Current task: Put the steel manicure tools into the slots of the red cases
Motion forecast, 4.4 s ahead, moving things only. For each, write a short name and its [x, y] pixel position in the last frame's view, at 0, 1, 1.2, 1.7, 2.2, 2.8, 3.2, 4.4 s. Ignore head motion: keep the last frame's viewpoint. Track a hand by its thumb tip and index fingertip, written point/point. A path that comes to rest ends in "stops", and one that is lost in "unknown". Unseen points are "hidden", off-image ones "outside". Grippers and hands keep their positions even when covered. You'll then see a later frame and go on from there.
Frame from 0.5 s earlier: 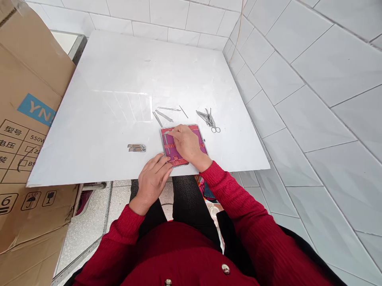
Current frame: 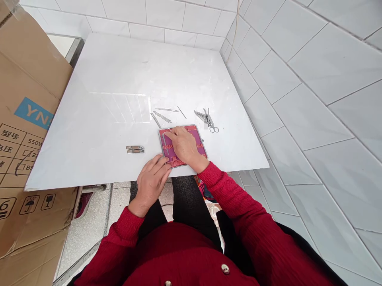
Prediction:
narrow steel cuticle tool: [156, 120] [156, 120] [156, 120] [156, 120] [156, 120] [156, 120] [155, 118] [166, 138]
right hand: [172, 137]/[165, 136] [174, 137]/[165, 134] [174, 137]/[165, 134] [174, 138]/[165, 134] [173, 137]/[165, 134] [164, 121]/[162, 127] [160, 118]/[157, 119] [164, 132]/[162, 129]

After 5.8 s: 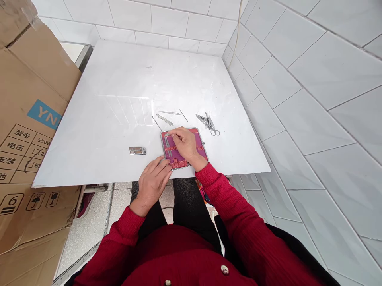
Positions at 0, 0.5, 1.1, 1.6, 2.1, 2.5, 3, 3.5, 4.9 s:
left hand: [170, 172]/[173, 168] [170, 172]/[173, 168] [170, 172]/[173, 168] [170, 172]/[173, 168] [170, 169]/[173, 164] [173, 167]/[175, 160] [169, 170]/[171, 163] [168, 171]/[170, 166] [167, 171]/[169, 166]
right hand: [175, 134]/[167, 135] [174, 135]/[167, 136] [174, 136]/[167, 137] [173, 136]/[166, 137] [173, 136]/[165, 137] [172, 136]/[165, 137] [172, 136]/[165, 137] [170, 130]/[165, 130] [169, 121]/[168, 125]

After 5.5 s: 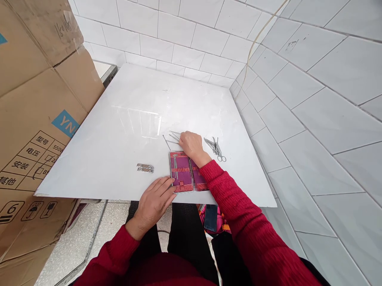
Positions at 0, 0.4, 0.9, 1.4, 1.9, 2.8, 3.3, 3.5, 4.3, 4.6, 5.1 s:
flat steel nail file: [175, 142] [172, 142] [173, 144] [180, 144] [179, 156] [178, 160] [178, 163] [178, 165] stops
right hand: [183, 140]/[182, 142] [177, 141]/[177, 146] [179, 142]/[177, 144] [182, 146]/[178, 135] [179, 156]/[176, 145] [179, 154]/[176, 153] [179, 156]/[177, 159] [180, 157]/[177, 158] [183, 160]/[176, 158] [183, 160]/[176, 158] [181, 147]/[179, 150]

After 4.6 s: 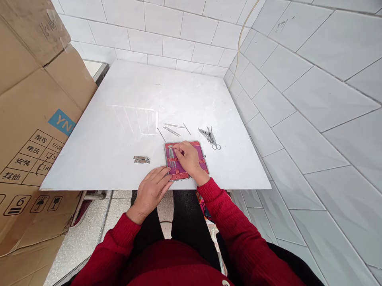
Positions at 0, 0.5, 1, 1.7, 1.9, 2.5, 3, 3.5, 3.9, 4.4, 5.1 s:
short thin steel pick: [185, 126] [185, 126] [185, 126] [185, 127] [187, 127] [188, 126] [182, 130] [181, 130] [180, 130] stops
thin steel ear pick: [161, 134] [161, 134] [161, 134] [161, 134] [161, 134] [161, 134] [161, 134] [160, 133] [166, 126] [175, 143] [175, 150]
right hand: [177, 150]/[171, 149] [175, 138]/[173, 141] [185, 134]/[184, 136] [189, 130]/[189, 131] [190, 130]/[188, 131] [189, 133]/[189, 122] [188, 133]/[184, 130] [165, 136]/[163, 136] [170, 131]/[168, 132] [176, 147]/[172, 135] [174, 147]/[172, 139]

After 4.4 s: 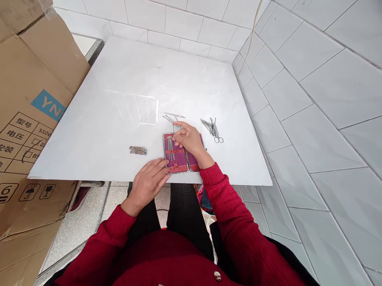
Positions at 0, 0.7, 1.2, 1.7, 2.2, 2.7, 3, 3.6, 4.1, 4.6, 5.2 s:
short thin steel pick: [177, 119] [177, 119] [177, 119] [177, 119] [179, 120] [182, 120] [179, 128] [175, 144] [174, 147] [174, 150] [177, 154]
thin steel ear pick: [174, 133] [173, 142] [173, 147] stops
right hand: [175, 138]/[171, 125] [173, 138]/[171, 129] [174, 139]/[170, 138] [182, 123]/[182, 126] [183, 125]/[184, 123] [183, 125]/[181, 119] [179, 134]/[176, 118] [178, 142]/[171, 129] [178, 143]/[170, 137] [179, 142]/[174, 139] [178, 160]/[175, 150]

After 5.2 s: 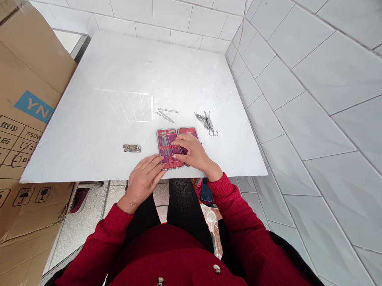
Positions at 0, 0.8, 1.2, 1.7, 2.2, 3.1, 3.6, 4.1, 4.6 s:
flat steel cuticle pusher: [166, 115] [166, 115] [166, 115] [166, 115] [165, 113] [170, 134] [171, 137] [171, 140] [171, 141]
right hand: [173, 156]/[169, 146] [177, 136]/[174, 137] [175, 119]/[172, 123] [170, 117]/[170, 116] [173, 119]/[170, 122] [169, 133]/[166, 124] [169, 128]/[166, 129] [169, 129]/[168, 135] [171, 133]/[168, 136]

